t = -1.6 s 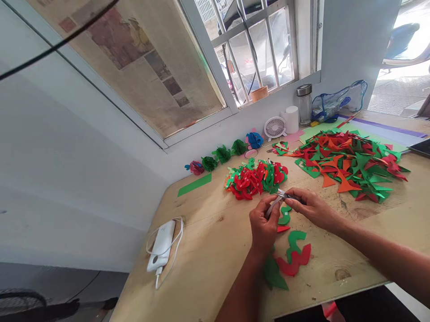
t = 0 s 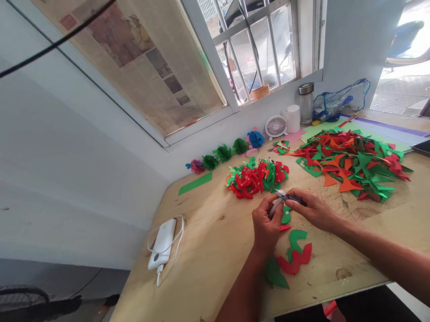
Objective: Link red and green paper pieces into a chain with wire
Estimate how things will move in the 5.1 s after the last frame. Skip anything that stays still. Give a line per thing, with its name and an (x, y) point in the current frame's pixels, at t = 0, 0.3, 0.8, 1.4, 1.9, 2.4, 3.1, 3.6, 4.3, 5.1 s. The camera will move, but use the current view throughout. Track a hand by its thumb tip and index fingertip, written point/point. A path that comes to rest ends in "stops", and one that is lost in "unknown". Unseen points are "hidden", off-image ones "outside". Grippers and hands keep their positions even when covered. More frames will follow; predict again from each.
right hand: (285, 202)/(286, 207) (285, 200)/(288, 207) (285, 200)/(285, 204) (284, 204)/(284, 208) (284, 202)/(290, 209) (285, 200)/(286, 200) (289, 198)/(295, 204) (289, 196)/(288, 197) (290, 194)/(288, 195) (287, 201)/(283, 204)

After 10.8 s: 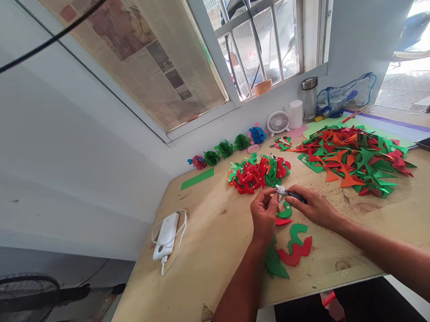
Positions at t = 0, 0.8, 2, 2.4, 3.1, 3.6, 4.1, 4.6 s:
dark blue craft knife: (292, 194) (296, 187) (310, 174) (299, 183) (294, 189) stops
white tape strip: (279, 197) (272, 191) hidden (288, 185) (282, 188) stops
left hand: (279, 195)/(279, 191) (273, 192)/(273, 189) (319, 191)/(320, 186) (290, 189)/(288, 185) (284, 191)/(284, 187) (280, 190)/(283, 190) stops
right hand: (286, 198)/(289, 203) (290, 191)/(293, 191) (306, 176)/(308, 173) (295, 187)/(300, 185) (290, 193)/(296, 190) stops

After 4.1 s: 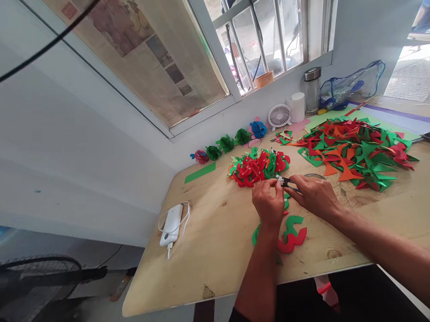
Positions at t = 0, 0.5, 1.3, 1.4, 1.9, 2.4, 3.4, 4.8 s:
dark blue craft knife: (291, 183) (290, 183) (293, 182) (295, 181) (307, 177) (307, 179) hidden hidden
white tape strip: (278, 182) (277, 183) (277, 183) (277, 183) (279, 184) (280, 185) (286, 186) (286, 182)
left hand: (277, 183)/(279, 183) (274, 184)/(277, 183) (273, 182)/(276, 182) (274, 182)/(276, 182) (276, 183)/(278, 183) (277, 181)/(278, 183) (283, 183)/(285, 186) (281, 180)/(290, 187)
right hand: (285, 188)/(292, 185) (284, 188)/(292, 185) (288, 186)/(295, 186) (290, 185)/(297, 184) (301, 181)/(309, 181) (302, 179)/(310, 181) (290, 184)/(290, 189) (294, 184)/(294, 188)

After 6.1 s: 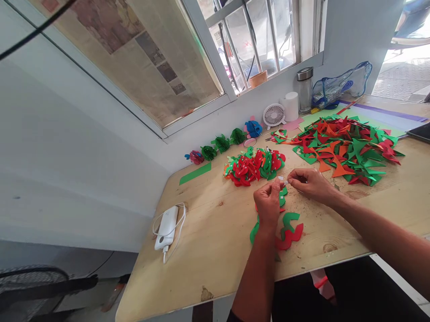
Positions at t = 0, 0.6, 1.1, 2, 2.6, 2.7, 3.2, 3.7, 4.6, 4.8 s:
left hand: (279, 180)/(285, 185) (275, 177)/(281, 183) (279, 182)/(279, 176) (277, 181)/(278, 176) (276, 180)/(276, 176) (276, 180)/(276, 176) (280, 182)/(276, 176) (281, 182)/(277, 176) (265, 178)/(268, 176) (265, 178)/(268, 176)

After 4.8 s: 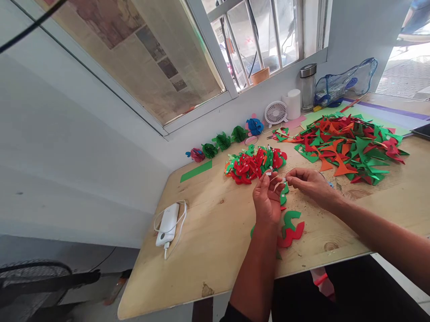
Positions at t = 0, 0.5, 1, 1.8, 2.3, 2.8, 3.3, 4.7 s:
right hand: (285, 177)/(286, 184) (285, 178)/(287, 184) (295, 172)/(294, 177) (302, 176)/(302, 177) (301, 174)/(302, 177) (299, 174)/(302, 175) (301, 173)/(303, 173) (301, 169)/(304, 167)

